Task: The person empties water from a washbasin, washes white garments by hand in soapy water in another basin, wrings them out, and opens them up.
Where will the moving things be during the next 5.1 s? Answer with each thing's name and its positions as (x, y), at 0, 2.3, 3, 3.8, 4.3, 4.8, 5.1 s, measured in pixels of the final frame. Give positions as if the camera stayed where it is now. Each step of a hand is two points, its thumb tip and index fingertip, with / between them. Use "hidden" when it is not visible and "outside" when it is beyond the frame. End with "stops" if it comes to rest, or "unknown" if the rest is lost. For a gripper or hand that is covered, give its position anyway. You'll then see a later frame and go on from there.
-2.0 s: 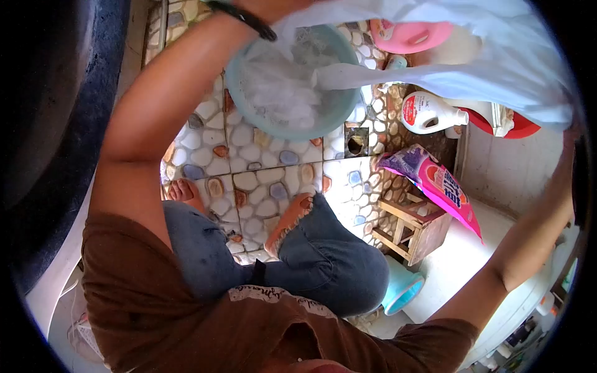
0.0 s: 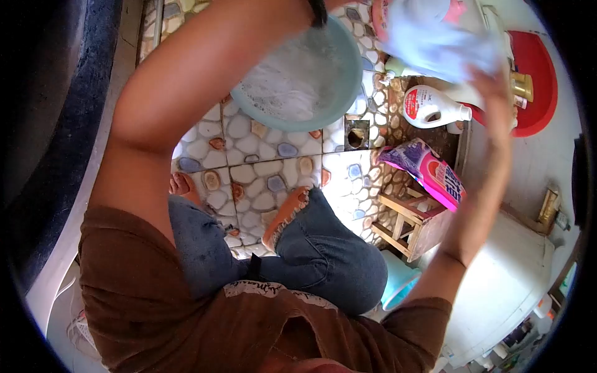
thin white garment: (287, 84) (287, 84) (347, 39) (310, 56) (381, 59) (363, 58) (330, 58)

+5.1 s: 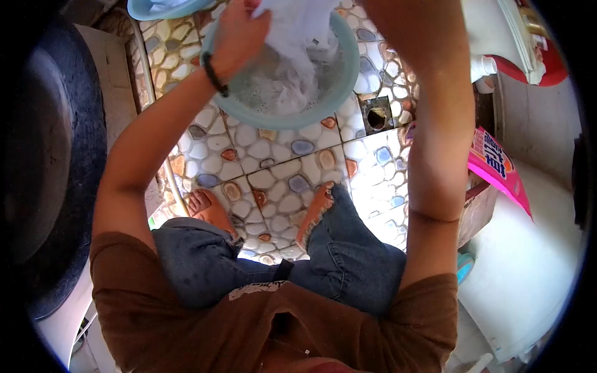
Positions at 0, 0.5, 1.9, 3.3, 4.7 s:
thin white garment: (298, 39) (311, 57) (314, 68) (312, 70) (307, 58)
left hand: (263, 10)/(261, 0) (280, 37)/(295, 43) (293, 54)/(297, 51) (299, 78)/(299, 75) (297, 64)/(301, 48)
right hand: outside (328, 4)/(346, 3) (324, 26)/(326, 32) (316, 46)/(321, 51) (322, 21)/(319, 23)

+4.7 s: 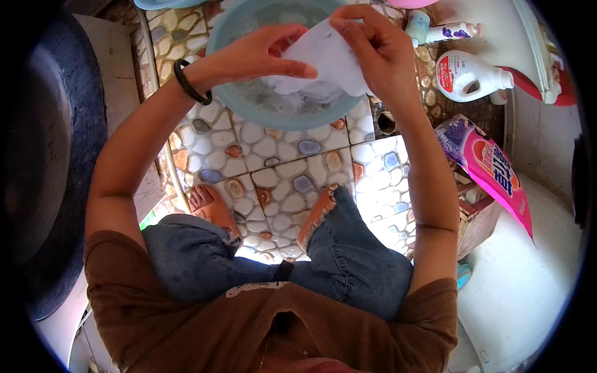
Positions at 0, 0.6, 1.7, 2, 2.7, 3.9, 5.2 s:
thin white garment: (322, 63) (299, 53) (301, 50) (303, 47) (296, 69) (288, 9) (292, 68)
left hand: (309, 67)/(315, 49) (295, 26)/(303, 29) (266, 20)/(275, 23) outside/(284, 9) (265, 35)/(261, 33) outside (276, 30)/(268, 29)
right hand: (341, 22)/(337, 24) (312, 63)/(316, 54) (361, 53)/(349, 55) (405, 93)/(407, 70) (292, 35)/(299, 34) (318, 1)/outside (297, 33)/(301, 32)

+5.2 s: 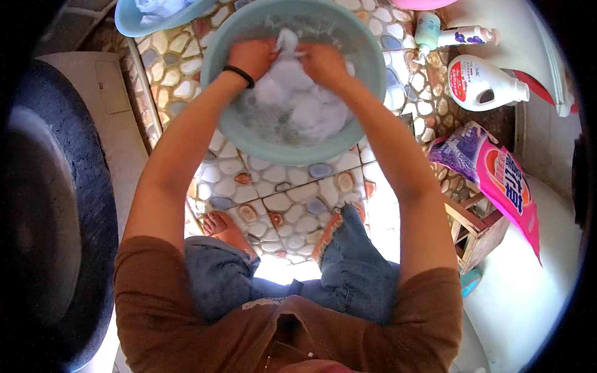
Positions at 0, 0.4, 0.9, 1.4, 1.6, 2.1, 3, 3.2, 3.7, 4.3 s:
thin white garment: (297, 91) (300, 66) (293, 51) (309, 61) (290, 65) (308, 56) (307, 95) (312, 102) (312, 96) (310, 91)
left hand: (275, 49)/(267, 47) (253, 14)/(252, 11) outside (235, 13)/outside (251, 67)/(257, 52) (259, 16)/(272, 13) (309, 55)/(318, 59) (311, 70)/(324, 66) (315, 58)/(320, 61) (297, 57)/(310, 56)
right hand: (299, 52)/(303, 49) (344, 6)/(345, 11) outside (376, 43)/(371, 18) (310, 75)/(299, 59) (368, 2)/outside (335, 84)/(337, 69) (381, 90)/(376, 82) (347, 88)/(352, 76) (412, 90)/(408, 107)

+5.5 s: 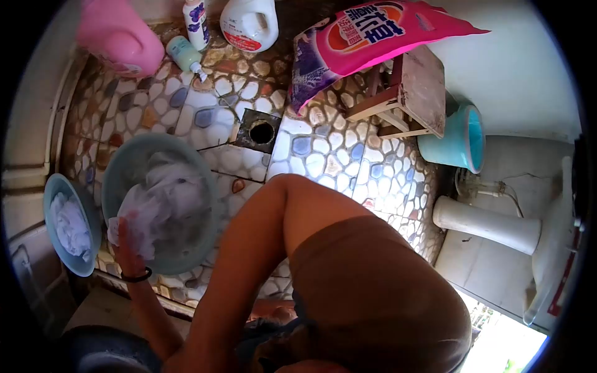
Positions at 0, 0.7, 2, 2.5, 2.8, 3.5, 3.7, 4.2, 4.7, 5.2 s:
thin white garment: (154, 200) (153, 206) hidden (147, 212) (145, 249) (112, 218) (136, 192) (110, 196) (62, 236) (136, 252)

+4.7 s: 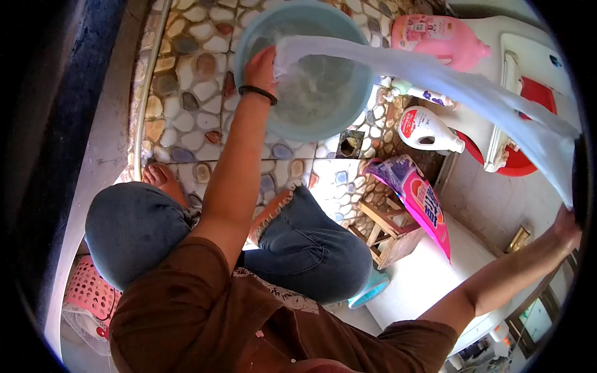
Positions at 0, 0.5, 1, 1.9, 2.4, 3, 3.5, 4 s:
thin white garment: (452, 82) (321, 70) (317, 65) (457, 92) (308, 73) (471, 82) (455, 101) (428, 80)
left hand: (274, 47)/(280, 49) (326, 57)/(323, 39) (307, 67)/(291, 40) (278, 61)/(278, 71) (292, 84)/(281, 70) (321, 45)/(314, 37) (327, 43)/(323, 37) (294, 23)/(289, 17)

